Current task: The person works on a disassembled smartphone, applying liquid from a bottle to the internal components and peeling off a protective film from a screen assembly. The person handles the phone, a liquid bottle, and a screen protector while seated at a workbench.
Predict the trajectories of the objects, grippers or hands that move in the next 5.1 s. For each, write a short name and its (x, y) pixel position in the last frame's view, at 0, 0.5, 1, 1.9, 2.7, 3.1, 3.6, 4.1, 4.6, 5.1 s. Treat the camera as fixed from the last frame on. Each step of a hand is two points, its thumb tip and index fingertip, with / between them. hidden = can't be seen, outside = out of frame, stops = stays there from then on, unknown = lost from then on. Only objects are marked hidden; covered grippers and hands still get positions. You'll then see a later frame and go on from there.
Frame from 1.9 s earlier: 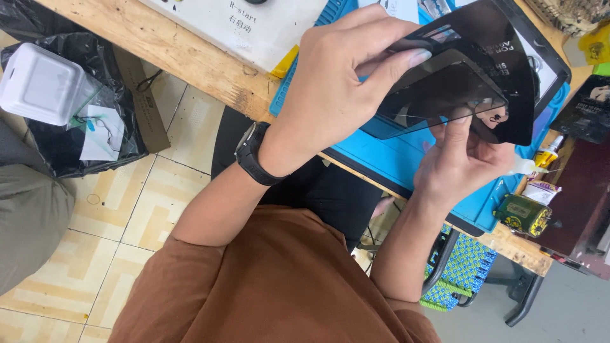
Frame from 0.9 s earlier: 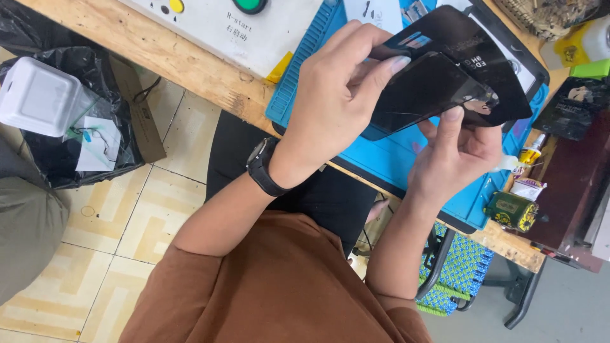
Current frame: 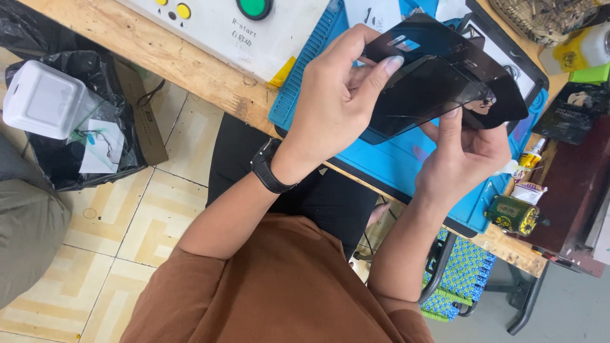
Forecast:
dark smartphone with loose screen layers: (421, 97) (421, 97) (421, 96) (423, 102) (430, 107) (431, 109) (427, 111) (419, 105) stops
thin black printed plastic card: (456, 57) (454, 58) (453, 57) (463, 62) (460, 68) (458, 71) (454, 73) (446, 70) stops
left hand: (397, 66)/(392, 50) (394, 66)/(390, 51) (392, 65)/(391, 40) (420, 62)/(423, 35) (431, 64)/(430, 46) (427, 64)/(416, 59) (420, 72)/(413, 64) (399, 76)/(387, 69) (391, 73)/(391, 60) (392, 77)/(392, 59)
right hand: (454, 104)/(461, 96) (454, 101)/(461, 93) (454, 99)/(459, 94) (452, 117)/(457, 110) (455, 119)/(463, 114) (454, 118)/(462, 115) (459, 116)/(469, 110) (458, 103)/(468, 102) (453, 98)/(459, 97) (455, 98)/(458, 94)

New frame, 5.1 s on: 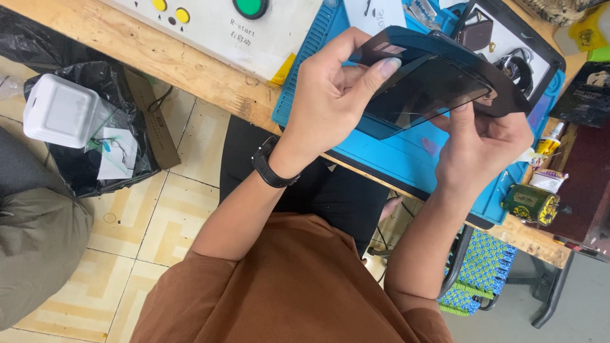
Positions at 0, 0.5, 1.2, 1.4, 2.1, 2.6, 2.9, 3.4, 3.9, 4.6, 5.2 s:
thin black printed plastic card: (446, 57) (446, 56) (442, 60) (443, 59) (441, 61) (439, 61) (438, 62) (437, 64) (434, 65) (431, 68) (429, 70)
right hand: (460, 87)/(464, 82) (461, 86)/(465, 83) (460, 90)/(465, 81) (459, 90)/(462, 85) (459, 108)/(463, 98) (453, 102)/(457, 99) (452, 105)/(458, 98) (450, 103)/(456, 99) (445, 107)/(454, 96) stops

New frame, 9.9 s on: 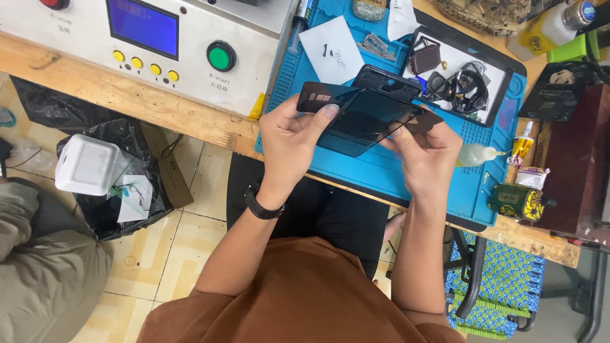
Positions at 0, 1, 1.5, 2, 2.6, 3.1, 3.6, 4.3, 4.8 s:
dark smartphone with loose screen layers: (370, 111) (368, 107) (367, 109) (367, 109) (368, 113) (376, 126) (358, 140) (373, 117) (384, 109)
thin black printed plastic card: (371, 104) (367, 106) (367, 108) (366, 108) (370, 106) (367, 101) (343, 110) (366, 110) (370, 103)
left hand: (331, 107)/(330, 97) (330, 107)/(330, 97) (331, 108)/(330, 96) (331, 109)/(328, 94) (332, 112)/(328, 94) (334, 127)/(334, 106) (336, 127)/(337, 108) (323, 116)/(323, 105) (325, 108)/(323, 98)
right hand: (391, 127)/(396, 116) (388, 126)/(393, 115) (388, 127)/(393, 115) (387, 127)/(390, 115) (392, 132)/(396, 122) (413, 158)/(410, 132) unknown

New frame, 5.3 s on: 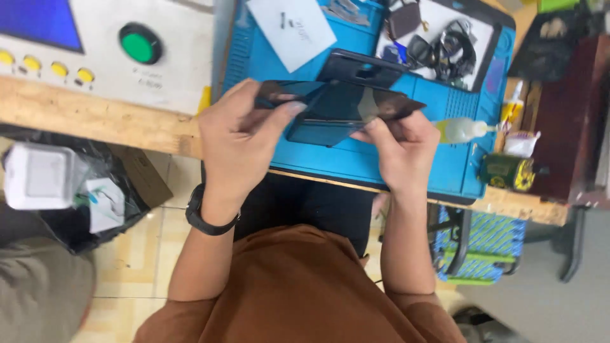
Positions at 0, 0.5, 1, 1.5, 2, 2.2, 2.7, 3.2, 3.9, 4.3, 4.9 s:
dark smartphone with loose screen layers: (345, 95) (344, 99) (342, 102) (339, 102) (341, 107) (343, 109) (346, 110) (347, 102) stops
thin black printed plastic card: (338, 100) (330, 106) (329, 110) (327, 115) (334, 116) (334, 118) (335, 127) (336, 119) stops
left hand: (297, 104)/(291, 97) (301, 107)/(285, 102) (304, 108)/(288, 102) (303, 110)/(286, 107) (300, 115)/(286, 104) (307, 115)/(292, 106) (311, 117)/(300, 112) (313, 112)/(300, 104) (310, 112)/(301, 104) (302, 113)/(292, 106) (296, 114)/(285, 110)
right hand: (369, 117)/(370, 115) (377, 123)/(371, 128) (372, 125)/(371, 129) (364, 127)/(372, 134) (371, 131)/(377, 130) (367, 128)/(376, 131) (370, 135)/(380, 144) (370, 127)/(380, 138) (365, 127)/(375, 134) (357, 123)/(362, 131) (356, 126)/(366, 139)

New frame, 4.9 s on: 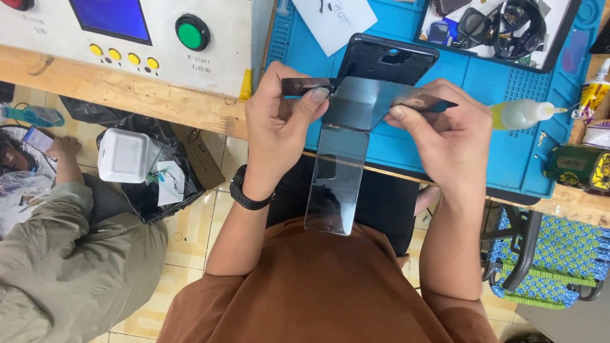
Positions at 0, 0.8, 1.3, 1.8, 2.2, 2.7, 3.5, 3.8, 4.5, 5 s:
dark smartphone with loose screen layers: (374, 81) (374, 74) (377, 74) (375, 77) (363, 89) (366, 114) (361, 122) (362, 123) (368, 120) (375, 117)
thin black printed plastic card: (368, 95) (366, 91) (367, 92) (363, 92) (330, 90) (341, 117) (346, 146) (347, 148) (349, 145) (357, 137)
needle-tip squeeze bottle with yellow band: (519, 114) (519, 114) (519, 114) (519, 114) (519, 114) (520, 114) (486, 249) (469, 248) (474, 234) (505, 210)
left hand: (323, 92)/(313, 89) (320, 90)/(315, 86) (325, 89)/(318, 83) (326, 87)/(317, 84) (321, 95)/(312, 94) (324, 111)/(316, 110) (313, 120)/(309, 116) (314, 124)/(310, 116) (315, 121)/(314, 115) (317, 118)/(316, 113)
right hand: (389, 106)/(399, 119) (391, 103)/(397, 102) (389, 108)/(397, 107) (390, 107)/(399, 110) (456, 142)/(480, 131) (518, 120)/(560, 99) (472, 270)/(447, 188) (461, 268)/(425, 201) (462, 242)/(431, 175) (495, 205)/(461, 155)

